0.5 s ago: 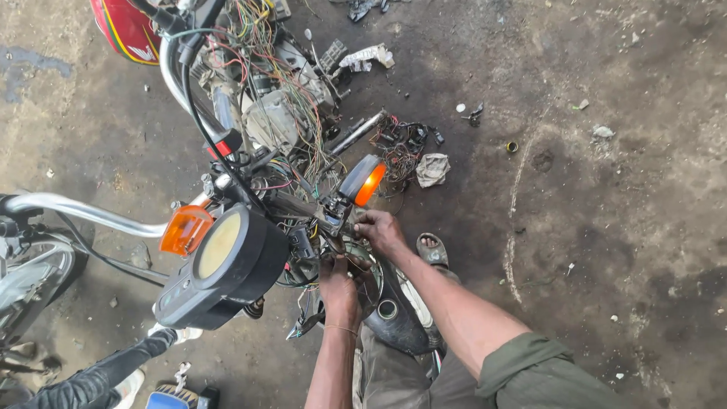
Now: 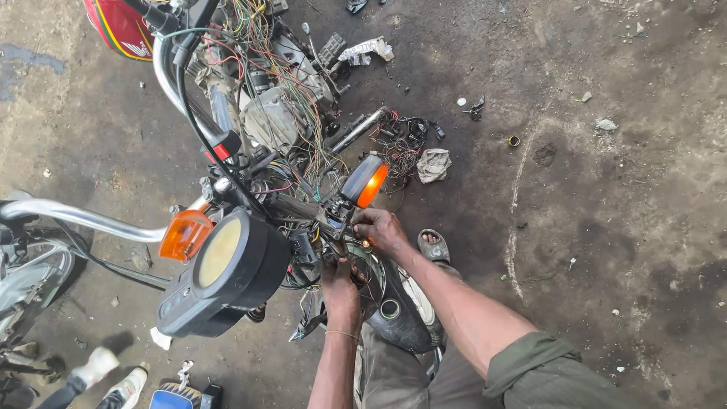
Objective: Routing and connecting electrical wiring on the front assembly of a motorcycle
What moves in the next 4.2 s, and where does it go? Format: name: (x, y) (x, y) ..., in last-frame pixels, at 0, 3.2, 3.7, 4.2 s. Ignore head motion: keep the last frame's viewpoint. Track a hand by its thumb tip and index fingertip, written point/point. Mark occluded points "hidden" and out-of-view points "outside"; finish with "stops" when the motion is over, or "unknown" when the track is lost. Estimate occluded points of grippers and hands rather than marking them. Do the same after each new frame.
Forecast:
round black horn with bracket: (416, 131) (410, 82) (415, 109) (391, 129)
right hand: (355, 230)/(352, 225) (401, 86)/(410, 84) (416, 88)/(391, 97) (383, 140)/(372, 124)

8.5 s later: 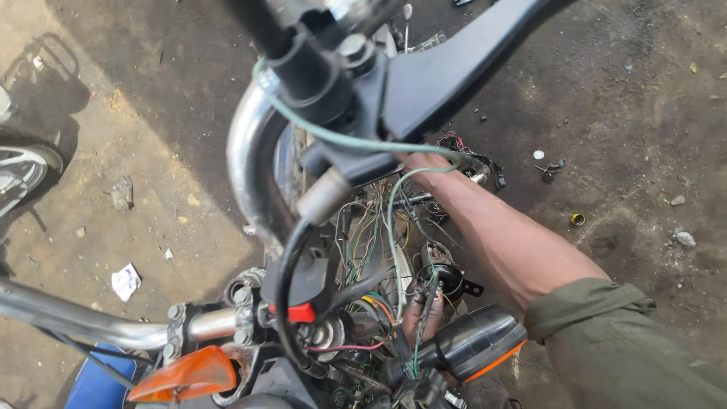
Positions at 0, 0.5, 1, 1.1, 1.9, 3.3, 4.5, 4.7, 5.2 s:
round black horn with bracket: hidden hidden hidden (459, 278) (444, 274) (446, 294) stops
right hand: (393, 136)/(403, 141) (360, 120)/(354, 116) (482, 179)/(475, 175) (504, 218)/(496, 217) (496, 295)/(487, 298) (472, 267)/(468, 269) (463, 278)/(452, 276) (465, 281)/(452, 279) (466, 283)/(463, 284)

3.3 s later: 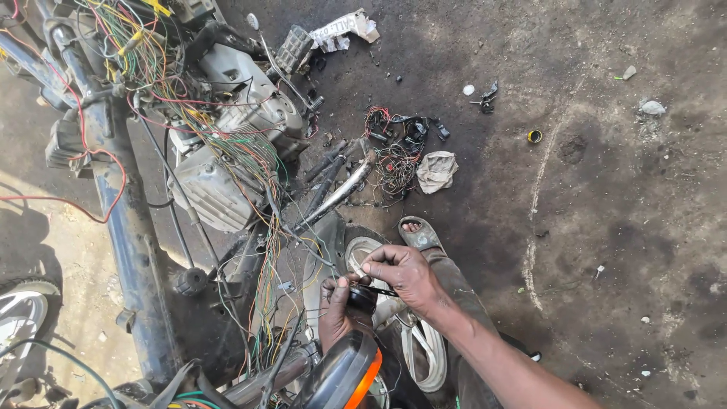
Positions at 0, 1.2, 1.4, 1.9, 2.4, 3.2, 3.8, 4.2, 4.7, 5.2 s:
thin test wire with small bulb: hidden hidden hidden hidden hidden (359, 287) (365, 286) (406, 260) (425, 240) (378, 209)
left hand: (343, 282)/(337, 285) (355, 282)/(350, 283) (357, 286)/(352, 286) (354, 291)/(365, 287) (356, 292)/(356, 287) (356, 292)/(353, 285) (356, 293)/(354, 293) (354, 296)/(354, 286) (353, 297)/(352, 290) (352, 287)/(342, 279)
right hand: (364, 268)/(363, 270) (360, 282)/(354, 282) (360, 286)/(354, 285) (355, 290)/(357, 290) (352, 297)/(360, 296) (360, 284)/(362, 286) (366, 287)/(368, 280) (411, 263)/(411, 260) (450, 234)/(442, 223) (399, 196)/(388, 192)

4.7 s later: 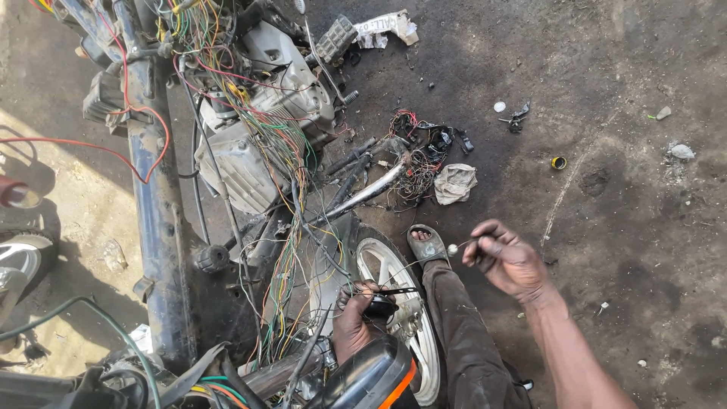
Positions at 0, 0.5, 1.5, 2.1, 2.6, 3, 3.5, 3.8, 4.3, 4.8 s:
round black horn with bracket: (378, 306) (380, 302) (384, 303) (383, 304) (385, 301) (383, 305) (387, 308) (386, 304) (378, 287) (384, 294)
thin test wire with small bulb: (453, 249) (419, 209) (423, 211) hidden hidden hidden hidden hidden hidden hidden
left hand: (369, 296)/(367, 289) (373, 286)/(363, 276) (379, 294)/(386, 298) (370, 283)/(364, 279) (355, 295)/(367, 279) (386, 322)/(361, 282) (403, 337)/(369, 275) (383, 321)/(367, 284) (373, 362)/(357, 319) (384, 325)/(367, 283)
right hand: (481, 246)/(474, 233) (443, 199)/(433, 193) (394, 191)/(379, 189) (396, 193)/(382, 189) (408, 187)/(385, 191) (403, 192)/(386, 196) (397, 199)/(384, 199) (400, 188)/(397, 199) (394, 309)/(396, 300) (397, 283)/(396, 281)

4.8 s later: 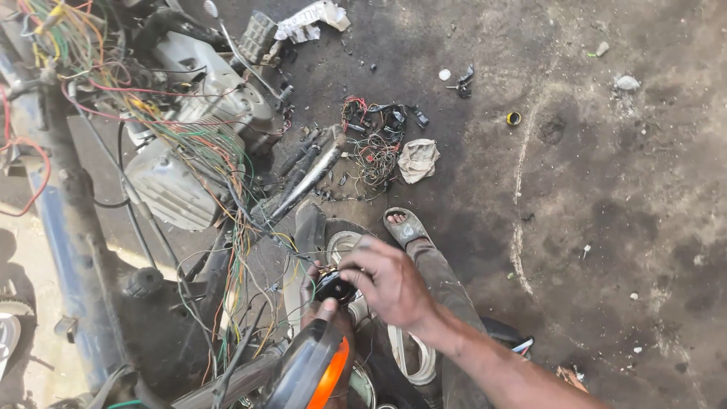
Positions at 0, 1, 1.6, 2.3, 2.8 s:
left hand: (341, 318)/(321, 280) (337, 293)/(320, 271) stops
right hand: (341, 273)/(341, 271) (335, 262)/(334, 265) (335, 261)/(335, 264) (331, 261)/(329, 265) (331, 260)/(328, 262)

